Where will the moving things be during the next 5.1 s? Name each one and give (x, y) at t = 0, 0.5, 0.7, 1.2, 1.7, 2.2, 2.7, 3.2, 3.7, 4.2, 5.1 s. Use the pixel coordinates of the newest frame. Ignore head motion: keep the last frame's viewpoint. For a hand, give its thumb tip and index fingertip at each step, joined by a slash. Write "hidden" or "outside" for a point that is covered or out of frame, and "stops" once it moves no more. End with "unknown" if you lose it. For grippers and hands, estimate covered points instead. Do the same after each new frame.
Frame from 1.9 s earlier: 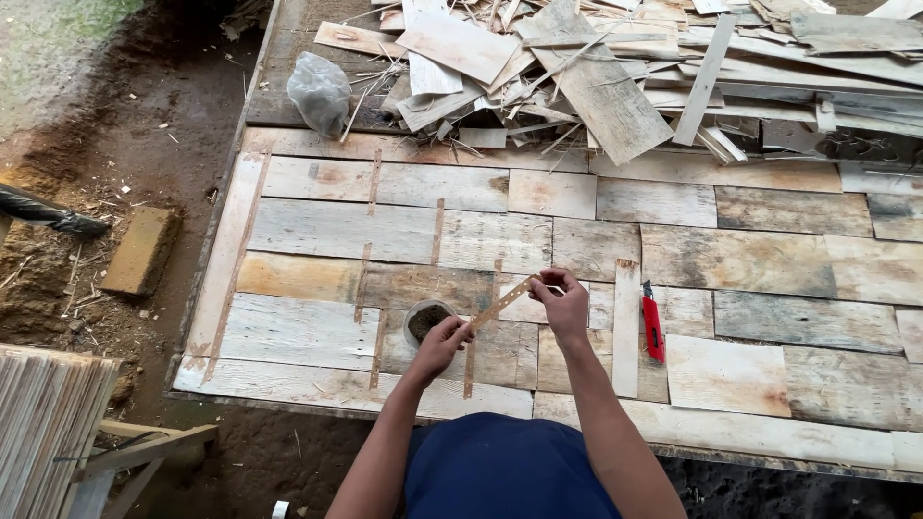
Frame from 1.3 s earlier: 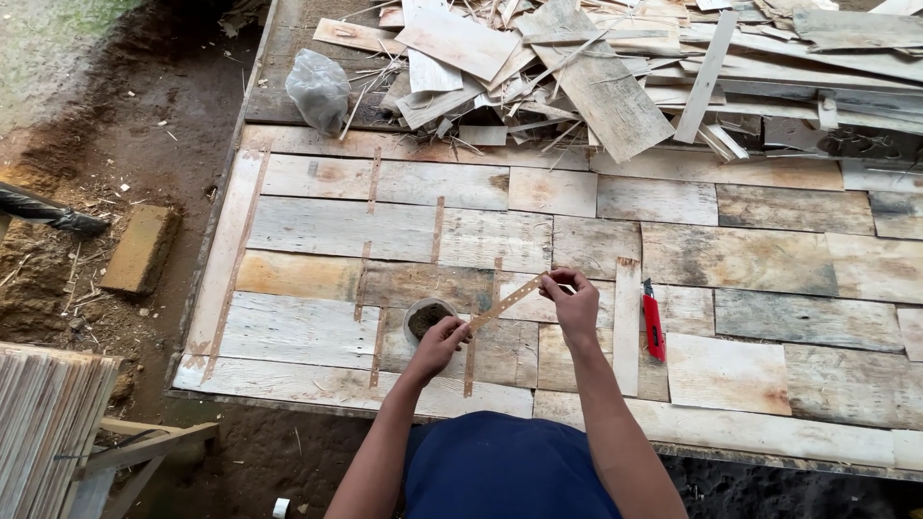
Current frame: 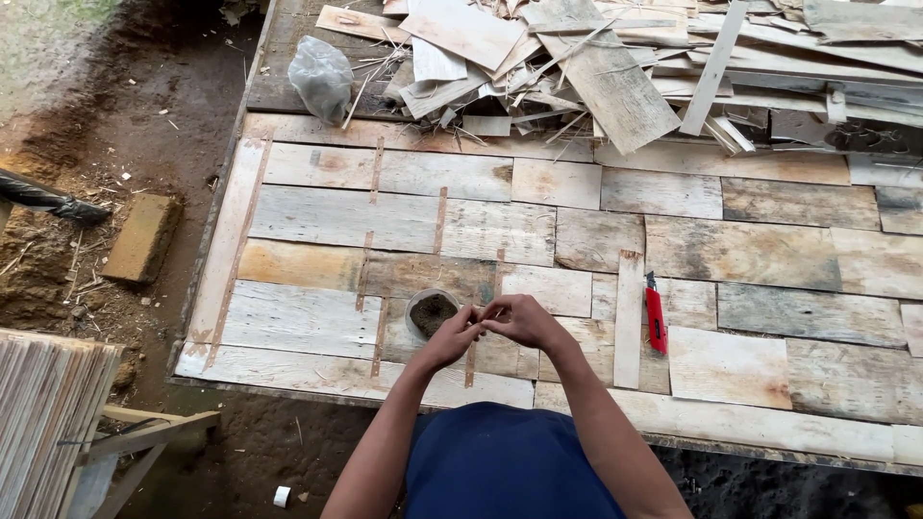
perforated brown tape strip: (479, 319) (477, 320) (476, 320) (472, 318) (469, 319) (516, 302) (510, 276) (523, 274) (478, 284) (429, 292) (429, 300)
brown tape roll: hidden hidden hidden (465, 331) (457, 339) (413, 332) (374, 327) stops
plastic cup with dark sponge: (431, 314) (431, 314) (431, 314) (431, 314) (431, 314) (431, 314) (427, 318) (447, 322) (467, 324) (458, 315) (458, 315)
left hand: (485, 326)/(482, 327) (481, 325)/(481, 323) (474, 325)/(479, 324) (469, 318)/(475, 316) (463, 320)/(471, 319) (390, 313)/(388, 308) (410, 317)/(403, 318) (425, 325)/(424, 313) (445, 316)/(444, 311) (425, 323)/(422, 314) (469, 349)/(465, 312)
right hand: (481, 328)/(478, 321) (481, 328)/(477, 324) (480, 327)/(477, 324) (477, 322)/(475, 318) (470, 319)/(470, 314) (512, 288)/(517, 275) (519, 281)/(523, 278) (526, 274)/(532, 273) (472, 270)/(479, 269) (459, 310)/(475, 306) (469, 322)/(475, 317)

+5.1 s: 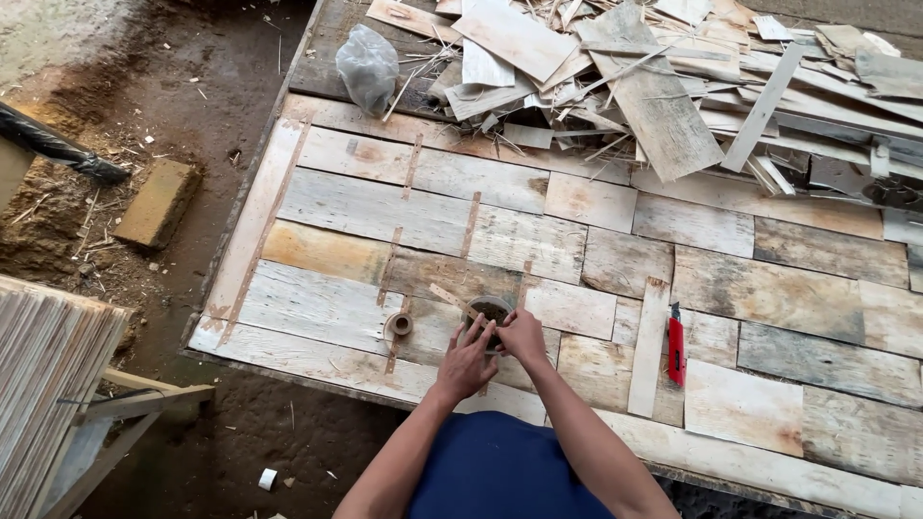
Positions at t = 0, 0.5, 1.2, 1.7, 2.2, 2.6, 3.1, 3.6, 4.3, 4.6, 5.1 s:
perforated brown tape strip: (459, 304) (484, 320) (485, 320) (486, 323) (481, 321) (502, 330) (562, 326) (547, 325) (549, 300) stops
left hand: (494, 359)/(494, 321) (496, 361)/(495, 322) (495, 359)/(495, 320) (496, 357)/(493, 315) (497, 357)/(492, 319) (497, 357)/(492, 319) (499, 357)/(493, 319) (537, 306)/(543, 300) (545, 302)/(541, 283) (546, 303)/(539, 282) (542, 299)/(532, 279)
right hand: (497, 331)/(503, 327) (498, 328)/(497, 335) (492, 328)/(494, 343) (496, 331)/(497, 339) (512, 336)/(516, 336) (526, 334)/(529, 336) (560, 323)/(557, 325) (566, 323)/(566, 327) (554, 307)/(562, 280) stops

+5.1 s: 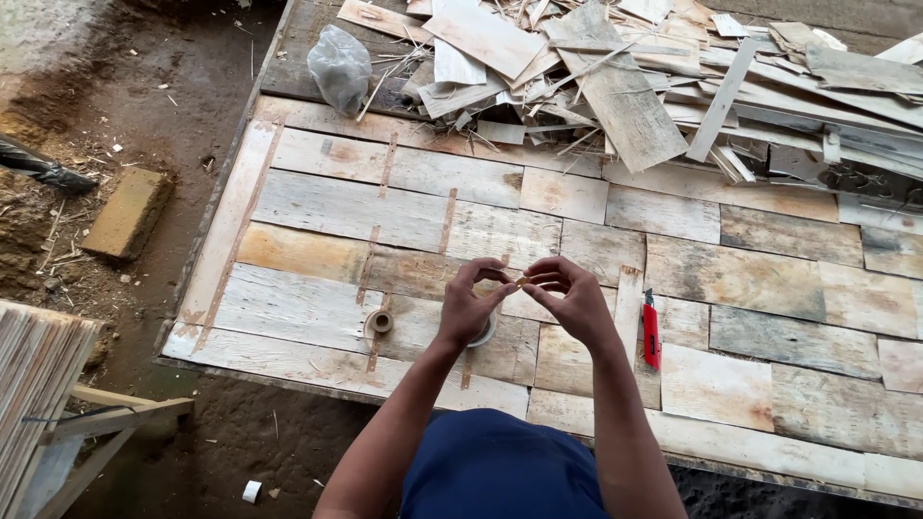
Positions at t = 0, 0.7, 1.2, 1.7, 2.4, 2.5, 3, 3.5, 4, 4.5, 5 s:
perforated brown tape strip: (519, 283) (515, 285) (509, 289) (507, 284) (520, 216) (521, 209) (523, 182) stops
left hand: (516, 288)/(505, 268) (488, 293)/(489, 267) (489, 296)/(493, 273) (482, 296)/(484, 271) (499, 259)/(494, 239) (502, 251)/(499, 232) (515, 226)/(508, 212) (516, 214)/(507, 205) stops
right hand: (521, 291)/(529, 269) (531, 284)/(538, 268) (530, 282)/(536, 269) (532, 275)/(538, 263) (547, 177)/(549, 166) (543, 168)/(547, 157) (533, 142)/(535, 133) (530, 148)/(531, 141) stops

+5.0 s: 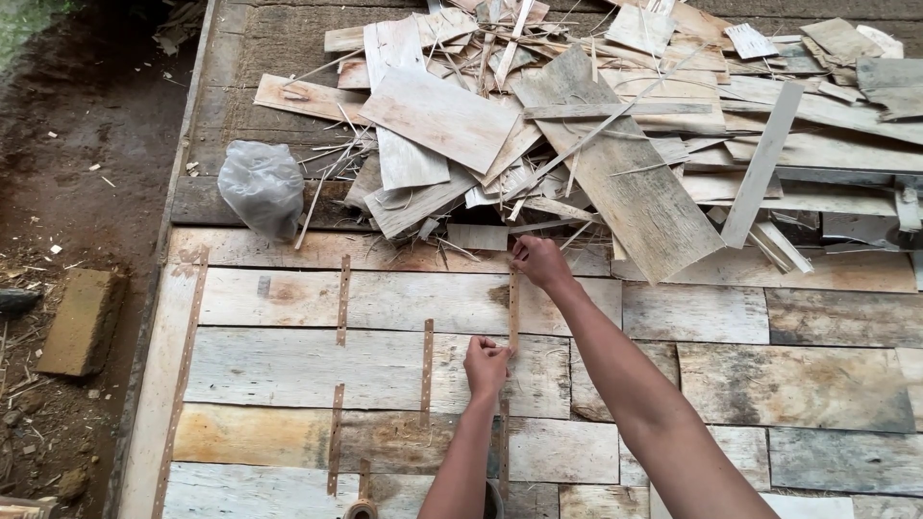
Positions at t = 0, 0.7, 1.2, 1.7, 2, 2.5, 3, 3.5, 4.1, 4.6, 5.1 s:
left hand: (512, 352)/(496, 349) (512, 350)/(495, 348) (512, 350)/(495, 348) (512, 351)/(495, 349) (512, 351)/(496, 350) (512, 351)/(496, 350) (515, 353)/(498, 352) (489, 333)/(490, 327) (490, 345)/(501, 318) stops
right hand: (511, 266)/(513, 255) (511, 264)/(513, 253) (511, 264)/(513, 249) (511, 264)/(527, 266) (512, 261)/(526, 281) (512, 272)/(526, 292) (510, 278)/(525, 295) (510, 282)/(525, 301) (512, 286)/(527, 305) (512, 298)/(526, 316) (519, 287)/(533, 312)

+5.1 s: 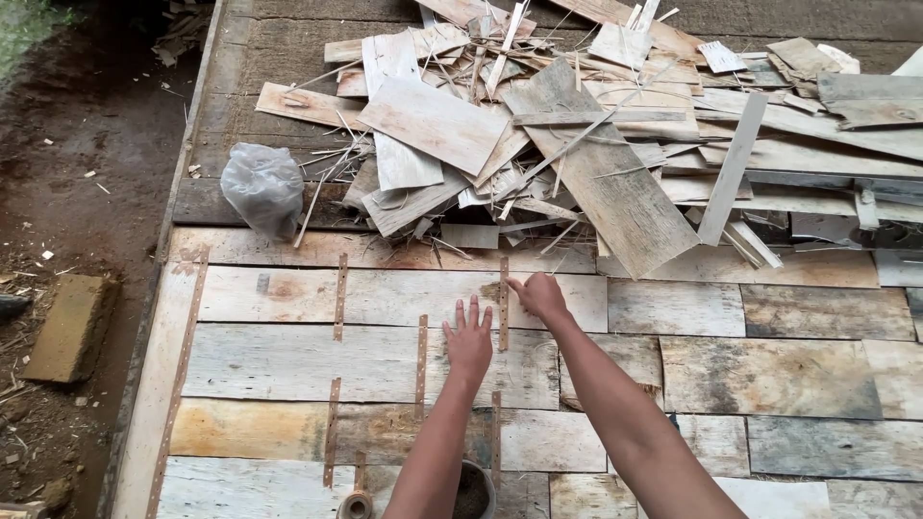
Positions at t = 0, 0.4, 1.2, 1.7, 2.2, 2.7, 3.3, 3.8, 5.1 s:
left hand: (480, 337)/(491, 312) (479, 336)/(489, 312) (480, 337)/(490, 311) (479, 336)/(491, 311) (484, 337)/(490, 311) (506, 344)/(491, 311) (493, 338)/(491, 310) stops
right hand: (507, 282)/(521, 306) (501, 270)/(515, 296) (503, 303)/(512, 325) (503, 320)/(513, 341) (501, 335)/(513, 350) (528, 337)/(519, 336) (493, 331)/(496, 305) (497, 306)/(498, 280) (498, 352)/(499, 326)

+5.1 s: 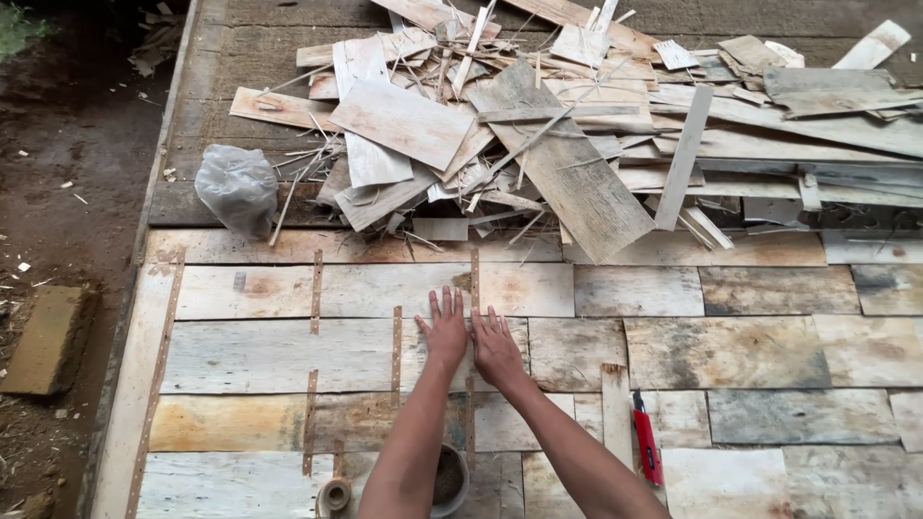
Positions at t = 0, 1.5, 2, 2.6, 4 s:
left hand: (465, 324)/(459, 293) (438, 411)/(434, 402) (425, 420)/(429, 412) (424, 429)/(429, 417) (429, 434)/(436, 425)
right hand: (470, 336)/(470, 311) (484, 372)/(483, 354) (491, 359)/(488, 357) (518, 357)/(532, 355) (560, 368)/(557, 340)

